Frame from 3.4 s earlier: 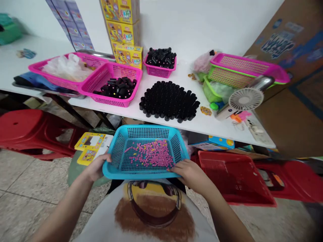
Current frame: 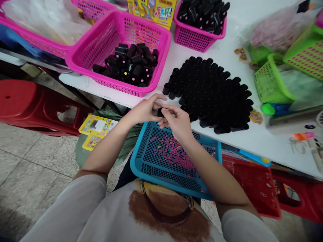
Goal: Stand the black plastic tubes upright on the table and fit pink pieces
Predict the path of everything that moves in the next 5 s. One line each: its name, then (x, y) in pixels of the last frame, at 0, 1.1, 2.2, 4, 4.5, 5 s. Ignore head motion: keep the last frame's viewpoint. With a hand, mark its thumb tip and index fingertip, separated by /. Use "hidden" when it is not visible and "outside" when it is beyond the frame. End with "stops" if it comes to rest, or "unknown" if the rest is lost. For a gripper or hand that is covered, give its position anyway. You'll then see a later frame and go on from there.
black plastic tube: (160, 112) (139, 60) hidden hidden hidden hidden
black plastic tube: hidden hidden (170, 112) (170, 112) (166, 114) (191, 134)
left hand: (163, 120)/(166, 102) (152, 80)/(142, 43) (166, 118)/(170, 110) (167, 119)/(168, 102) (163, 118)/(169, 105) (167, 130)/(174, 123)
right hand: (160, 108)/(159, 106) (162, 142)/(159, 143) (173, 108)/(167, 110) unknown

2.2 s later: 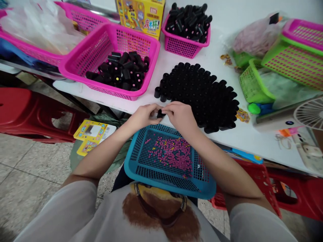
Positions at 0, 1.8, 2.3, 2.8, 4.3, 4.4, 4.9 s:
black plastic tube: (160, 114) (161, 114) (156, 116) (181, 134) hidden hidden hidden
left hand: (158, 119)/(161, 112) (160, 121)/(159, 104) (154, 120)/(158, 107) (158, 131)/(165, 124) (127, 73)/(132, 54) (146, 84)/(155, 74) (160, 102)/(157, 84)

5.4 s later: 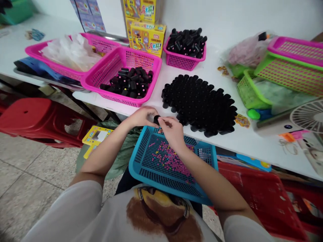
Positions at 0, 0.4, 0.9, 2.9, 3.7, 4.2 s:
black plastic tube: hidden hidden hidden (177, 120) (164, 122) (164, 122)
left hand: (158, 128)/(156, 120) (157, 127)/(156, 119) (156, 126)/(157, 113) (178, 126)/(177, 114) (164, 128)/(166, 114) (164, 128)/(167, 111)
right hand: (158, 118)/(157, 119) (156, 115)/(156, 112) (156, 115)/(156, 114) unknown

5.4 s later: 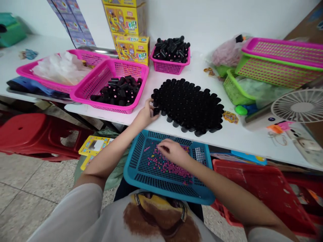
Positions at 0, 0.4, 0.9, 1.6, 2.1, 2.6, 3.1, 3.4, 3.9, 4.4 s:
black plastic tube: (156, 112) (156, 124) (155, 123) (149, 131) (128, 88) hidden hidden hidden hidden hidden
black plastic tube: hidden hidden hidden hidden hidden (155, 104) (149, 125) stops
left hand: (157, 117)/(154, 101) (155, 129)/(155, 108) (154, 130)/(155, 110) (148, 134)/(153, 127) (148, 102)/(154, 95) (155, 110)/(155, 103) (150, 133)/(153, 118) stops
right hand: (159, 147)/(157, 150) (158, 121)/(156, 122) (154, 120)/(153, 117) (157, 134)/(158, 127) (152, 158)/(152, 153) (152, 155)/(154, 151) (152, 126)/(150, 128) (149, 124)/(150, 122) (147, 122)/(147, 122) (147, 122)/(148, 121)

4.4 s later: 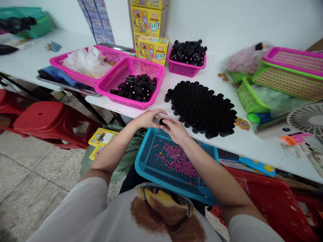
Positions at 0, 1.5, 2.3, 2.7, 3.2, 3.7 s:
right hand: (161, 120)/(161, 118) (168, 122)/(164, 123) (165, 121)/(163, 123) (165, 121)/(163, 125) (164, 120)/(164, 115) (163, 120)/(162, 119)

